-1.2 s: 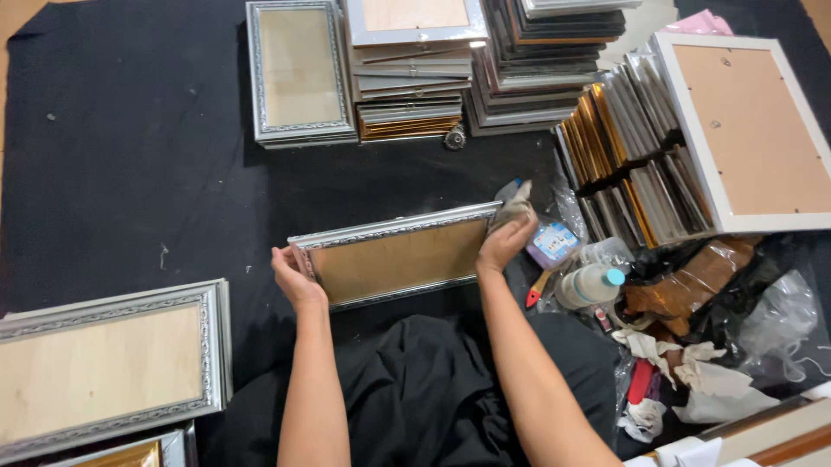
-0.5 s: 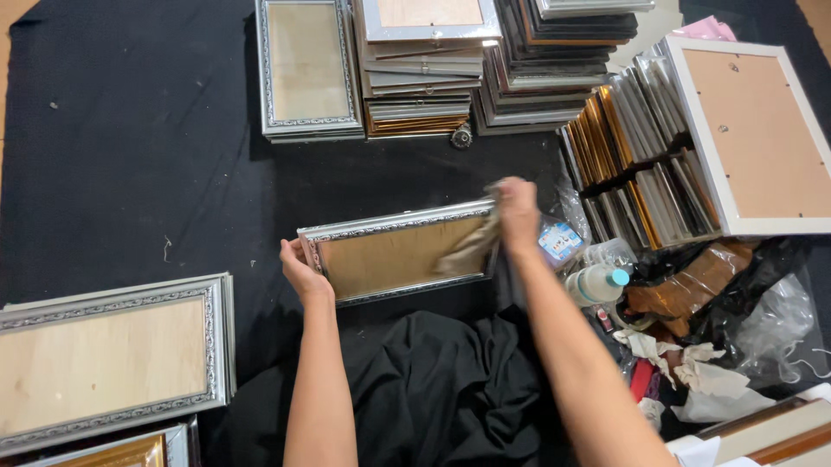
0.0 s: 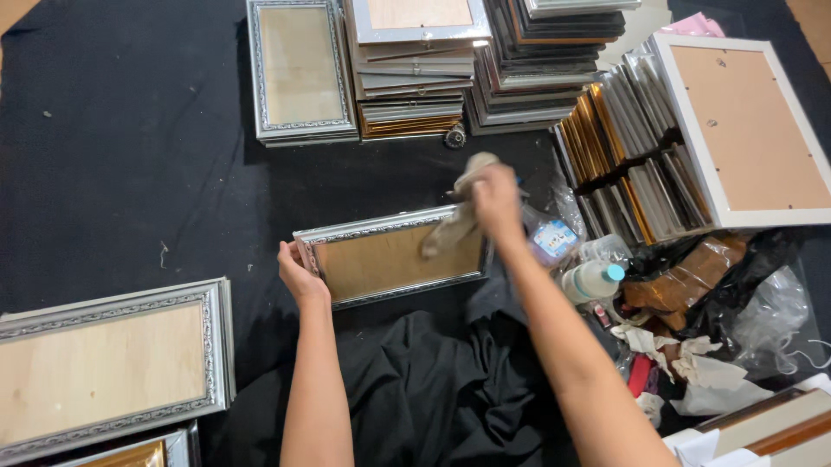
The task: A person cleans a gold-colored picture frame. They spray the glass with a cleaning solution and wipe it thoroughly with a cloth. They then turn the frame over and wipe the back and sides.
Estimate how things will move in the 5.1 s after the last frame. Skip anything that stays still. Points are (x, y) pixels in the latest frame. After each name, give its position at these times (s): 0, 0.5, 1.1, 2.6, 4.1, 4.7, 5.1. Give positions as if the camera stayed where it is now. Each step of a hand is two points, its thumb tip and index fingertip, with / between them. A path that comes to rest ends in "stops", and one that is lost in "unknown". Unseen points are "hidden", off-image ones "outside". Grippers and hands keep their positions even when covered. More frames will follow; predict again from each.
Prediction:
ornate silver picture frame: (397, 257) (402, 256) (394, 258) (370, 231) (388, 242) (394, 245) (397, 240)
beige wiping cloth: (465, 205) (296, 221) (506, 213) (370, 117) (422, 148) (445, 146) (347, 155)
left hand: (285, 240)/(305, 239) (269, 250)/(306, 251) (267, 248)/(296, 247) (308, 174)/(315, 193) (320, 199)/(328, 198) (326, 198)/(339, 202) (324, 202)/(335, 202)
right hand: (477, 182)/(474, 176) (312, 242)/(301, 226) (525, 205)/(528, 195) (362, 120)/(384, 120) (421, 155)/(423, 144) (442, 160)/(447, 143) (352, 183)/(337, 167)

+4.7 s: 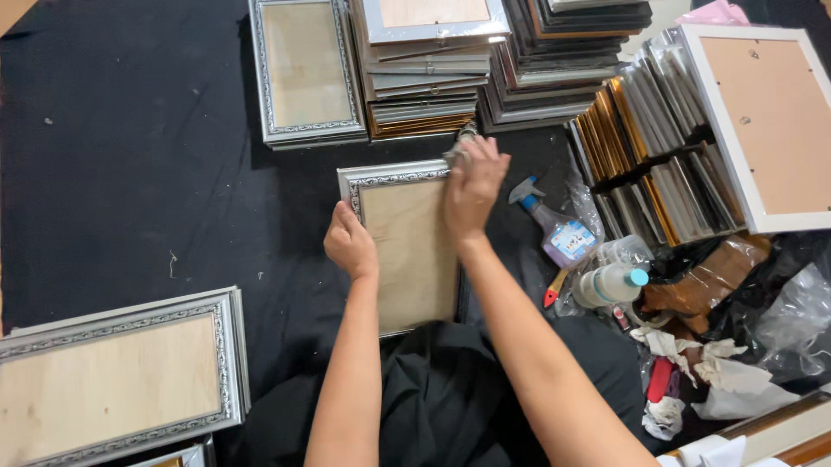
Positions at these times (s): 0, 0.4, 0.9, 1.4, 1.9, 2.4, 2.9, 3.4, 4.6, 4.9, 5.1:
beige wiping cloth: (461, 147) (360, 160) (331, 176) (409, 161) (451, 153) (443, 153) (466, 225) (467, 239) (388, 173) (445, 188) (369, 177)
left hand: (338, 203)/(350, 206) (336, 207)/(347, 206) (333, 212)/(343, 211) (340, 209)/(352, 211) (333, 211)/(345, 209) (332, 210)/(343, 211) (331, 211)/(342, 210) (332, 210)/(344, 209) (363, 185)/(353, 214) (337, 183)/(340, 212) (346, 180)/(345, 210)
right hand: (458, 162)/(462, 144) (365, 189)/(350, 172) (313, 191)/(310, 172) (399, 161)/(397, 151) (444, 169)/(449, 149) (429, 175)/(426, 162) (467, 216)/(478, 206) (474, 229)/(480, 225) (392, 204)/(403, 177) (441, 199)/(443, 195) (377, 175)/(379, 148)

